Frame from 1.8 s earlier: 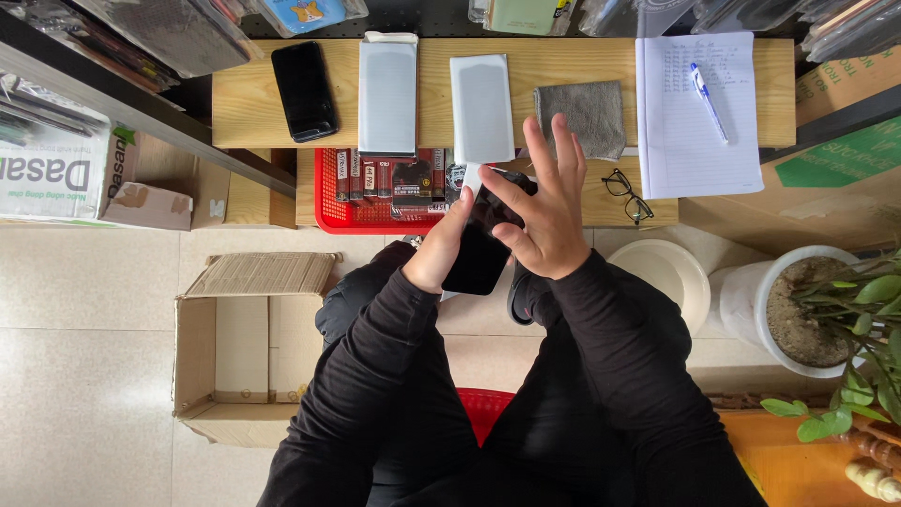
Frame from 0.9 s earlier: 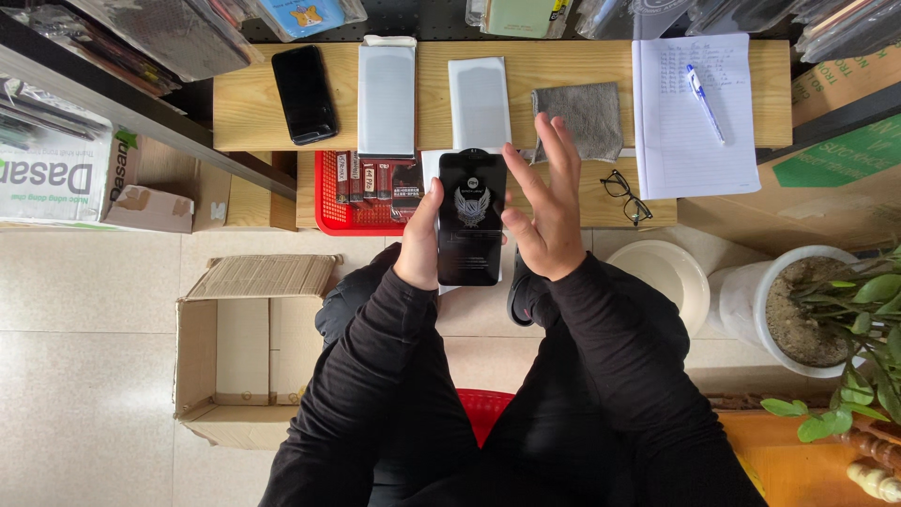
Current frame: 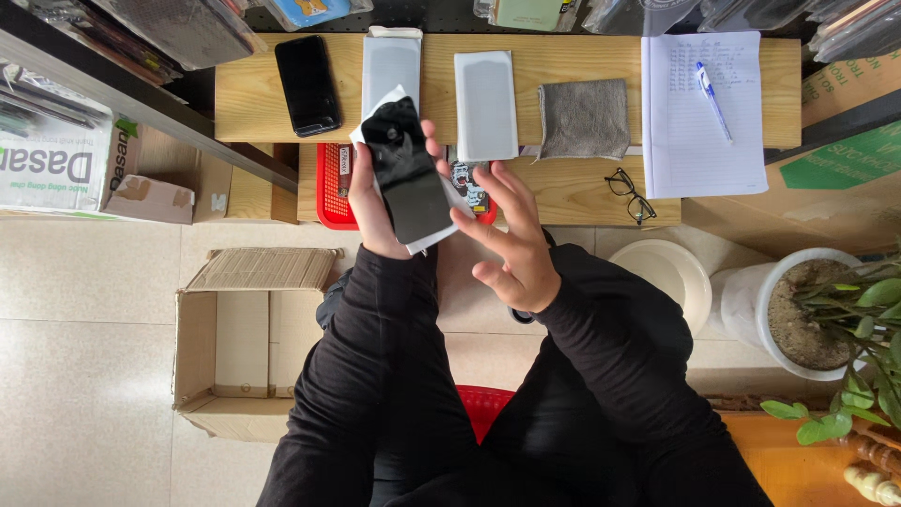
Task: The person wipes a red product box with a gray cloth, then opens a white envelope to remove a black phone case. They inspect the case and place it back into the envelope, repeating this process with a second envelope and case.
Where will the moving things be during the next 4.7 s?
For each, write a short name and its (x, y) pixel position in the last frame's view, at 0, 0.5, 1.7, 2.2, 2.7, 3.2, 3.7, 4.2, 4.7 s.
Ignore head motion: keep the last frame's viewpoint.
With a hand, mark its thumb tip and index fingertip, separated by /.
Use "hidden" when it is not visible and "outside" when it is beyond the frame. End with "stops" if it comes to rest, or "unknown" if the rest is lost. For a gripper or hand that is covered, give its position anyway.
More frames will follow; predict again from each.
black glossy screen protector with eagle logo: (407, 172) (422, 173) (429, 184) (472, 207) (502, 225) (535, 202) stops
white paper envelope: (377, 127) (406, 213) (387, 140) (452, 211) (483, 211) (463, 191) (469, 195) (472, 204) (473, 205)
left hand: (364, 147)/(425, 128) (373, 147)/(427, 126) (383, 155)/(422, 113) (456, 182)/(464, 132) (527, 245)/(503, 155) (485, 190)/(467, 140) (488, 193)/(485, 161) (482, 185)/(485, 162) (484, 184)/(486, 160)
right hand: (480, 281)/(451, 220) (450, 305)/(427, 246) (449, 320)/(426, 271) (482, 283)/(455, 232) (519, 207)/(520, 150) (583, 161)/(549, 123) (586, 173)/(532, 136) stops

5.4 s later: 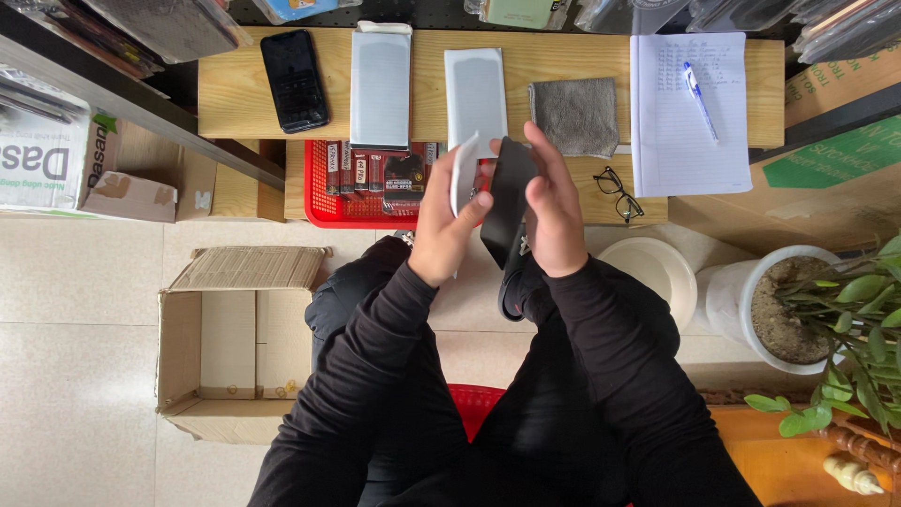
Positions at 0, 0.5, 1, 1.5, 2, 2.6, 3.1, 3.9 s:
black glossy screen protector with eagle logo: (508, 206) (482, 197) (485, 207) (501, 229) (591, 188) (602, 183) (512, 179) hidden
white paper envelope: (463, 183) (449, 220) (444, 227) (458, 238) (505, 240) (513, 267) (505, 243) (452, 197)
left hand: (492, 197)/(474, 149) (449, 190)/(503, 185) (450, 187)/(511, 192) (470, 204)/(528, 217) (507, 220)/(514, 241) (528, 262)/(528, 268) (509, 213)/(512, 217) (411, 141)/(424, 163)
right hand: (537, 185)/(533, 134) (537, 184)/(525, 142) (528, 206)/(533, 157) (552, 227)/(541, 162) (673, 154)/(625, 109) (680, 135)/(620, 105) (544, 166)/(512, 158) (446, 262)/(456, 273)

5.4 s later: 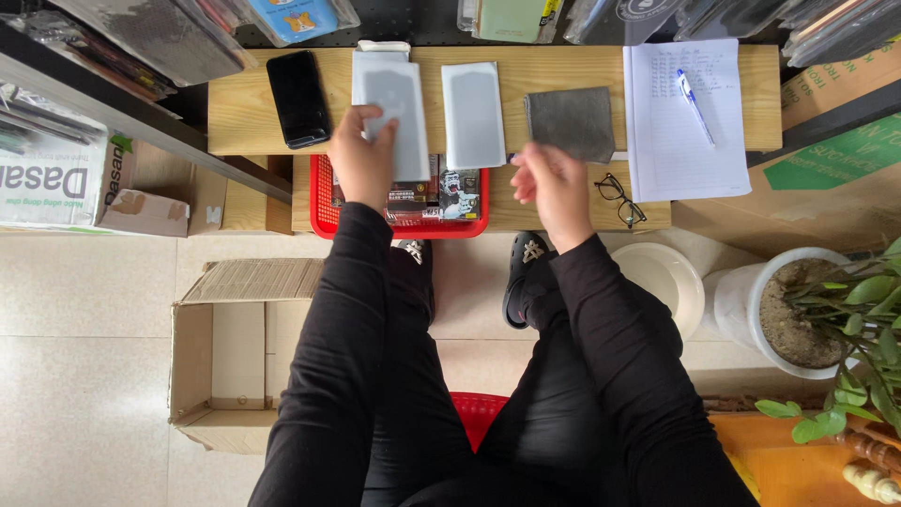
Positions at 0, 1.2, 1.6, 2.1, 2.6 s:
white paper envelope: (393, 121) (381, 100) stops
left hand: (394, 130)/(380, 121) (412, 141)/(371, 105) (413, 140)/(371, 102) (481, 178)/(442, 157) (473, 169)/(450, 161)
right hand: (529, 153)/(518, 167) (490, 198)/(486, 197) (498, 187)/(504, 185) (477, 167)/(503, 169) (498, 164)/(509, 171)

